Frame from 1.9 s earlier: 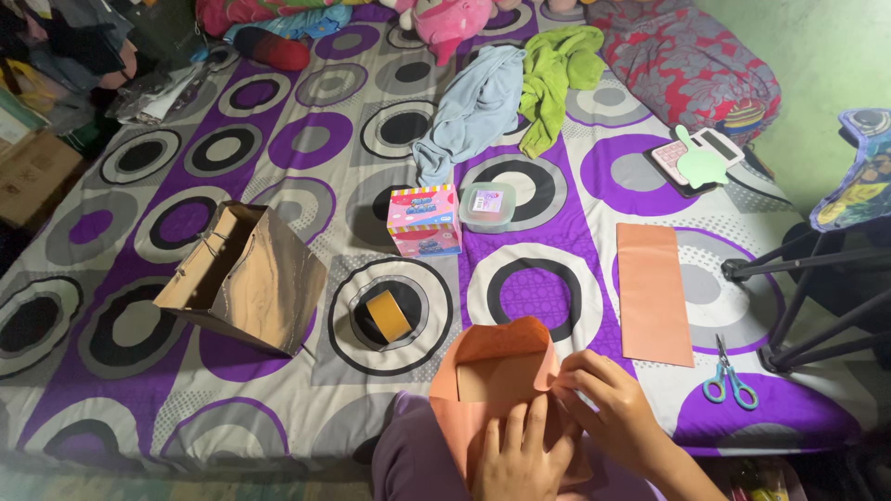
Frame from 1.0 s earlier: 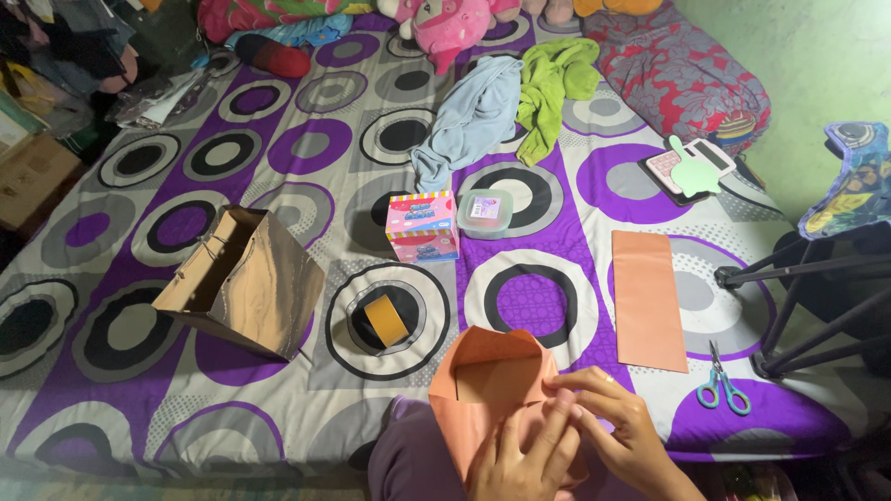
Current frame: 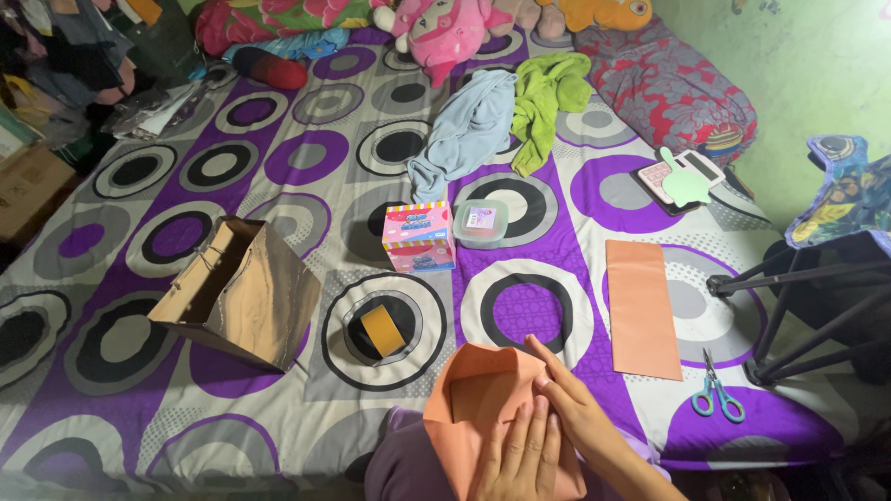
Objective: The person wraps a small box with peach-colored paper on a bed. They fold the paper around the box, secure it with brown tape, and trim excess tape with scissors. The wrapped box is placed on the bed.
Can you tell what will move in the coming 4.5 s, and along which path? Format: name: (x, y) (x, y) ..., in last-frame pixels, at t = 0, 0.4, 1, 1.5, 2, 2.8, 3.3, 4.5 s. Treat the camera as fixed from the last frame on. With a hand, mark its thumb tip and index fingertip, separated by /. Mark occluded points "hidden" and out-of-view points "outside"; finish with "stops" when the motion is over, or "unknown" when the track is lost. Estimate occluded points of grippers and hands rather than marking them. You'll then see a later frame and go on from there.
box wrapped in peach paper: (498, 423) (504, 422) (506, 421) (506, 419) (511, 422) (514, 434) (513, 427) (509, 414)
left hand: (552, 448)/(548, 411) (542, 441)/(543, 407) (547, 441)/(543, 422) (430, 436)/(434, 409) (471, 383)/(481, 375) (503, 386)/(496, 372) (511, 382)/(499, 368) (480, 344)/(487, 319)
right hand: (543, 379)/(532, 344) (531, 369)/(514, 365) (544, 377)/(541, 332) (536, 443)/(525, 393) (538, 447)/(527, 395) (536, 452)/(537, 389) (527, 460)/(513, 417) (542, 411)/(529, 355)

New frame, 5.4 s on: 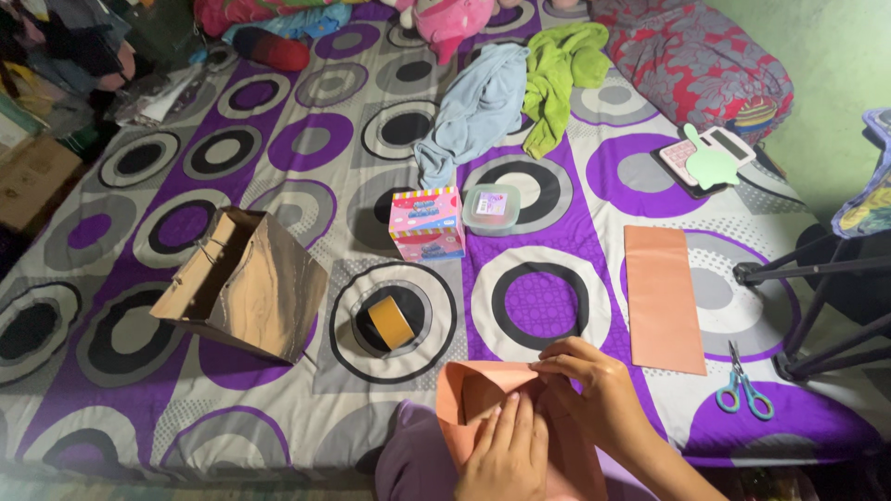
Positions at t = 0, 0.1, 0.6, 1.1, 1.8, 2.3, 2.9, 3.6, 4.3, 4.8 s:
box wrapped in peach paper: (515, 431) (514, 432) (521, 439) (520, 440) (507, 437) (518, 426) (518, 423) (523, 471) outside outside
left hand: (543, 440)/(535, 403) (541, 445)/(530, 410) (501, 427)/(495, 398) (449, 417)/(437, 412) (545, 432)/(551, 411) (409, 385)/(424, 376) (454, 366)/(491, 401) outside/(514, 458) outside/(498, 464) outside/(491, 469)
right hand: (547, 377)/(536, 364) (546, 389)/(537, 371) (550, 423)/(529, 393) (555, 422)/(529, 390) (561, 456)/(539, 426) (558, 394)/(538, 382) (565, 402)/(543, 398) outside/(556, 500) outside outside/(542, 471)

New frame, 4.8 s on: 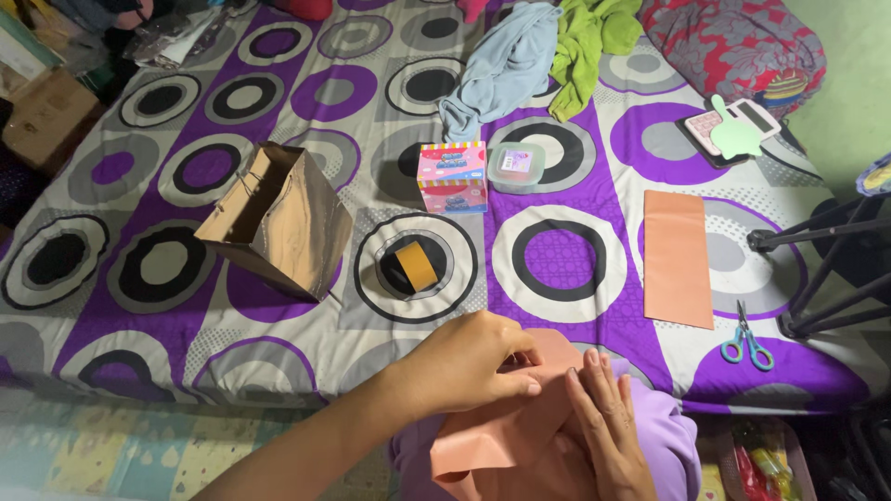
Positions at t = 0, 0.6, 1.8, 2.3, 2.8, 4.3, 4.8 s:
box wrapped in peach paper: (522, 429) (517, 433) (536, 437) (538, 426) (561, 429) (518, 404) (515, 406)
left hand: (535, 394)/(529, 365) (526, 404)/(521, 361) (540, 451)/(542, 351) (523, 413)/(557, 353) (573, 437)/(583, 356) (550, 416)/(586, 439) (573, 431)/(580, 416)
right hand: (566, 431)/(571, 375) (560, 447)/(549, 411) (577, 437)/(570, 394) (593, 449)/(616, 383) (605, 444)/(607, 392) (590, 407)/(599, 396) (594, 405)/(591, 388)

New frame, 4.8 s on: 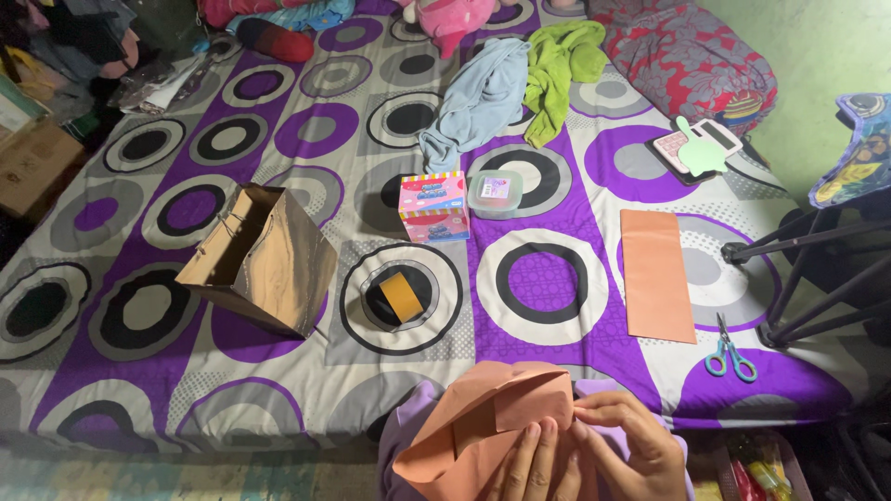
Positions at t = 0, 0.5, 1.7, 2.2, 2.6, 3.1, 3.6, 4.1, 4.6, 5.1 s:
box wrapped in peach paper: (501, 437) (500, 437) (508, 440) (512, 433) (516, 438) (520, 445) (521, 443) (523, 444) (526, 448) (530, 440)
left hand: (560, 459)/(566, 444) (561, 458)/(565, 442) (561, 464)/(559, 447) (562, 470)/(557, 453) (565, 479)/(561, 469) outside/(425, 481) (436, 447)/(431, 426) (483, 432)/(478, 414) (430, 471)/(405, 429) (573, 474)/(501, 405)
right hand: (580, 431)/(576, 414) (539, 396)/(509, 368) (571, 465)/(545, 384) (567, 424)/(554, 399) (567, 464)/(543, 424) (562, 450)/(540, 439) (580, 480)/(539, 448) (570, 467)/(567, 469) (573, 461)/(540, 445) (562, 492)/(542, 447)

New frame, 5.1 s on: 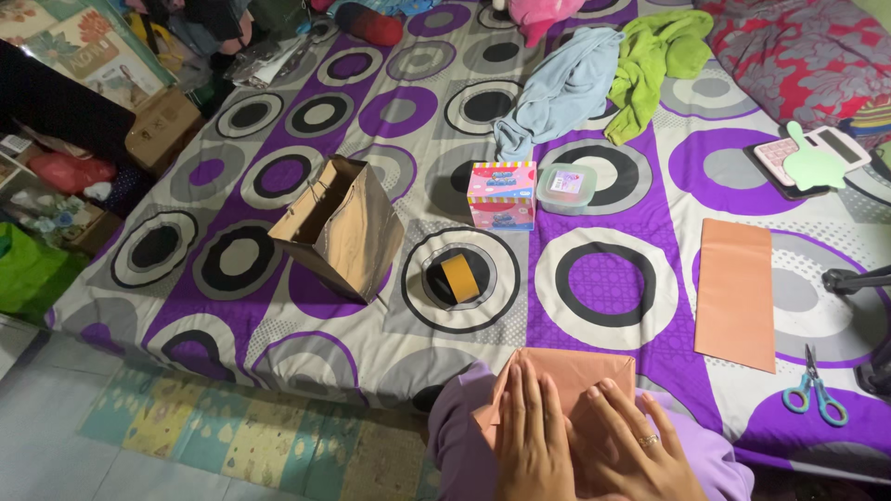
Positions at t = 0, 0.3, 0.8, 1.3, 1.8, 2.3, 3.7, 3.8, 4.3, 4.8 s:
box wrapped in peach paper: (564, 422) (567, 421) (540, 414) (540, 413) (536, 419) (536, 422) (537, 427) (534, 427) (536, 422) (544, 423)
left hand: (602, 461)/(539, 383) (536, 439)/(516, 401) (476, 326)/(514, 364) (474, 322)/(511, 347) (505, 384)/(466, 386) (462, 409)/(453, 430) (501, 409)/(502, 391) (505, 409)/(503, 390) (508, 405)/(506, 385) (517, 410)/(534, 375)
right hand: (589, 476)/(575, 430) (570, 477)/(568, 411) (550, 490)/(543, 415) (545, 486)/(534, 417) (540, 494)/(526, 425) (537, 489)/(529, 423) (552, 442)/(572, 440) (546, 441)/(566, 434) (543, 417)/(554, 419) (556, 419)/(562, 417)

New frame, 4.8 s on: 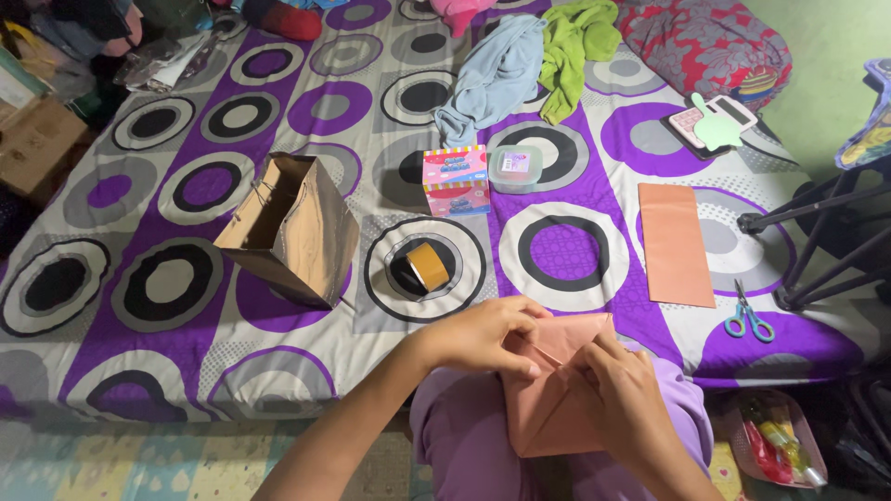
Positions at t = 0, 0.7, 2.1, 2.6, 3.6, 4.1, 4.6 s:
box wrapped in peach paper: (560, 384) (562, 381) (556, 351) (565, 380) (566, 387) (569, 378) (569, 378)
brown tape roll: (425, 267) (425, 267) (467, 224) (575, 235) (643, 315) (605, 327) (561, 337)
left hand: (534, 376)/(541, 339) (556, 423)/(546, 337) (566, 359)/(549, 345) (569, 393)/(571, 363) (563, 429)/(563, 383) (547, 413)/(548, 378) (528, 396)/(520, 361)
right hand: (570, 379)/(575, 374) (551, 435)/(559, 380) (483, 226)/(475, 221) (584, 261)/(573, 261) (651, 299)/(614, 280) (620, 303)/(598, 316) (567, 327)/(554, 345)

